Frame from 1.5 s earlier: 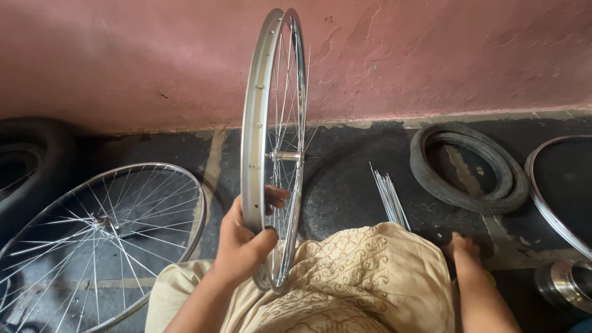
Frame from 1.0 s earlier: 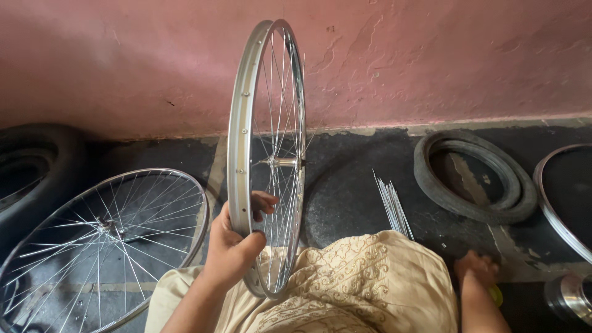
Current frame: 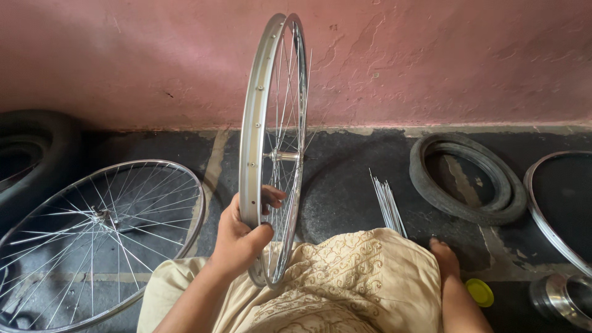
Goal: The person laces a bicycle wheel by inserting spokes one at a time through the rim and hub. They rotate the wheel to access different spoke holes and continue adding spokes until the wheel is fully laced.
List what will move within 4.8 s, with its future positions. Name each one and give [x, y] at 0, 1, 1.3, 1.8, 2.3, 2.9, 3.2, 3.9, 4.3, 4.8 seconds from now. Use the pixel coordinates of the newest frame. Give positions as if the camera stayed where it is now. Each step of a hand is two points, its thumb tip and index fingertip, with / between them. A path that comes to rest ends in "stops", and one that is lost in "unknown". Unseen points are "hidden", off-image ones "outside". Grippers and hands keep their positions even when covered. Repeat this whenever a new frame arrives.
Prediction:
partly laced silver bicycle wheel: [276, 153] [296, 160] [301, 159] [301, 162] [300, 164] [297, 165] [297, 165] [297, 166] [296, 165] [290, 164]
left hand: [265, 230]/[272, 202] [316, 224]/[331, 216] [322, 215]/[332, 209] [322, 220]/[327, 221] [323, 215]/[331, 214] [322, 213]/[328, 211] [324, 213]/[330, 213] [325, 215]/[331, 215] [325, 215]/[331, 215] [316, 218]/[327, 216]
right hand: [430, 233]/[430, 241] [324, 296]/[317, 296] [322, 297]/[319, 299] [319, 311]/[320, 312] [381, 248]/[377, 239] [333, 226]/[327, 214] [330, 229]/[333, 222] [336, 230]/[336, 222] [329, 227]/[327, 219] [324, 247]/[320, 226]

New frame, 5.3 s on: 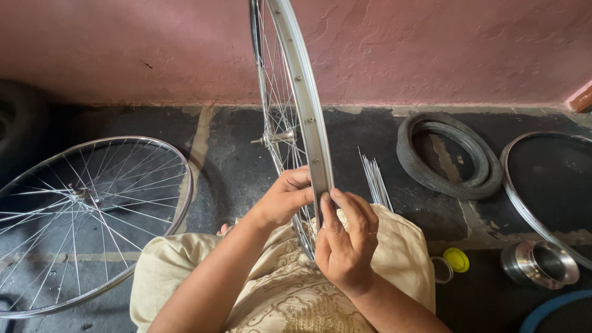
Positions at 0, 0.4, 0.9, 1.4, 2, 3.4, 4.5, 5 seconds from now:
partly laced silver bicycle wheel: [290, 134] [293, 136] [292, 136] [292, 136] [293, 134] [263, 129] stops
left hand: [317, 194]/[328, 190] [319, 194]/[327, 191] [319, 193]/[327, 195] [318, 193]/[326, 195] [314, 179]/[329, 177] [187, 200]/[191, 154] [198, 205]/[198, 156] [199, 204]/[201, 153]
right hand: [328, 219]/[325, 195] [323, 233]/[345, 207] [315, 232]/[350, 214] [315, 232]/[346, 214] [310, 229]/[348, 205] [318, 120]/[334, 116] [305, 113]/[315, 107] [292, 124]/[299, 109]

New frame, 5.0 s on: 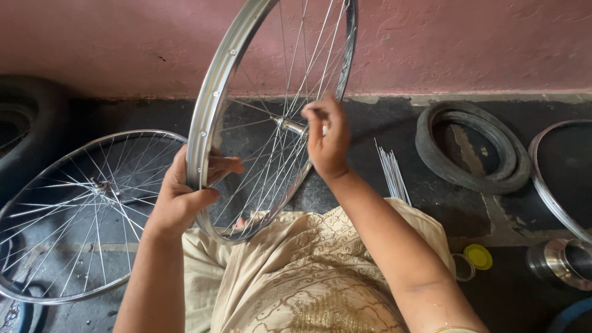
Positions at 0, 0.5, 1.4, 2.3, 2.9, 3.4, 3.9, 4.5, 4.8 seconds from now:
partly laced silver bicycle wheel: [279, 118] [278, 121] [291, 118] [276, 125] [283, 120] [291, 114] [290, 112] [316, 126] [325, 124]
left hand: [216, 199]/[217, 148] [229, 197]/[226, 147] [256, 218]/[255, 189] [249, 212]/[256, 166] [246, 204]/[255, 160] [247, 203]/[254, 157] [265, 187]/[272, 153] [356, 191]/[348, 173] [340, 176]/[354, 171]
right hand: [309, 115]/[317, 100] [275, 131]/[244, 112] [305, 110]/[303, 102] [339, 179]/[338, 164] [434, 213]/[450, 199] [445, 197]/[445, 196] [362, 212]/[359, 210] [319, 262]/[317, 252] [329, 265]/[328, 259]

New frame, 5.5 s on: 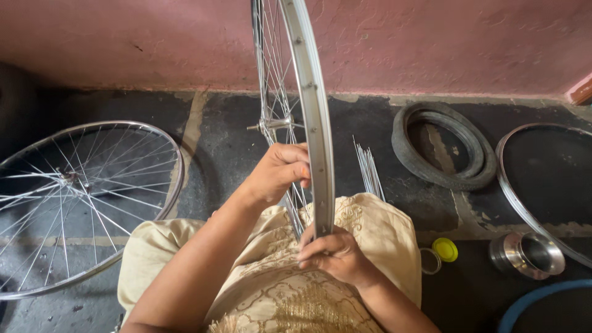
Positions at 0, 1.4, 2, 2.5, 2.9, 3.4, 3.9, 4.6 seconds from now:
left hand: [307, 169]/[316, 170] [314, 156]/[321, 152] [315, 155]/[322, 154] [311, 164]/[320, 155] [315, 159]/[329, 155] [314, 162]/[326, 155] [314, 163]/[324, 157] [316, 167]/[322, 159]
right hand: [301, 267]/[300, 262] [321, 160]/[323, 154] [321, 159]/[322, 151] [324, 175]/[316, 161] [327, 183]/[319, 164] [325, 205]/[332, 183] [309, 225]/[335, 200] [310, 225]/[332, 200]

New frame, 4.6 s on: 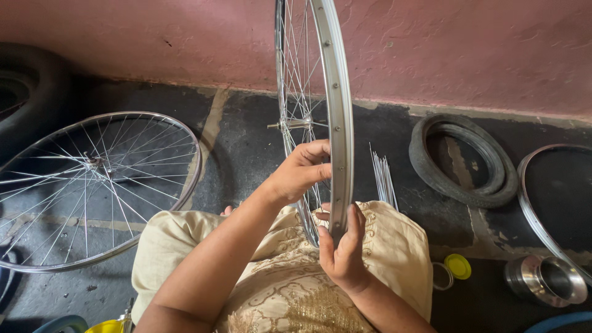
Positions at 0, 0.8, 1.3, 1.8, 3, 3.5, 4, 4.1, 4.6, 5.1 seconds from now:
partly laced silver bicycle wheel: [311, 123] [309, 123] [310, 122] [310, 122] [277, 107] [275, 111] [271, 103] [270, 103] [270, 108] [275, 102]
left hand: [336, 170]/[342, 163] [334, 168]/[338, 159] [336, 165]/[350, 164] [334, 162]/[344, 159] [221, 144]/[233, 101] [217, 143]/[215, 96] [240, 29]/[235, 10] [234, 28]/[236, 9] [198, 45]/[209, 9] [208, 44]/outside
right hand: [324, 229]/[349, 205] [322, 228]/[346, 205] [322, 228]/[344, 206] [321, 228]/[342, 206] [314, 223]/[325, 191] [319, 228]/[316, 212] [316, 229]/[313, 221] [315, 228]/[313, 220] [315, 216]/[312, 206] [322, 117]/[319, 121]

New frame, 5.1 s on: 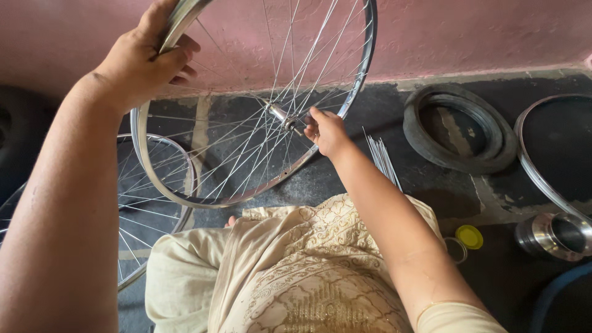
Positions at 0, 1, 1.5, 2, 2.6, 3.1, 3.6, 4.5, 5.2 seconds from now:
partly laced silver bicycle wheel: [264, 104] [268, 102] [270, 101] [283, 102] [283, 107] [276, 112] [267, 113] [268, 119] [280, 118]
left hand: [184, 56]/outside [212, 43]/outside [226, 23]/outside [252, 45]/[242, 9] [255, 56]/[241, 17] [241, 69]/[226, 48] [247, 156]/[229, 128] [242, 201]/[246, 156] [230, 198]/[233, 156]
right hand: [312, 108]/[311, 112] [301, 87]/[317, 70] [273, 101]/[253, 75] [279, 106]/[258, 80] [283, 96]/[283, 93] [294, 74]/[288, 87] [268, 100]/[264, 100] [362, 165]/[363, 159] [384, 173]/[385, 167]

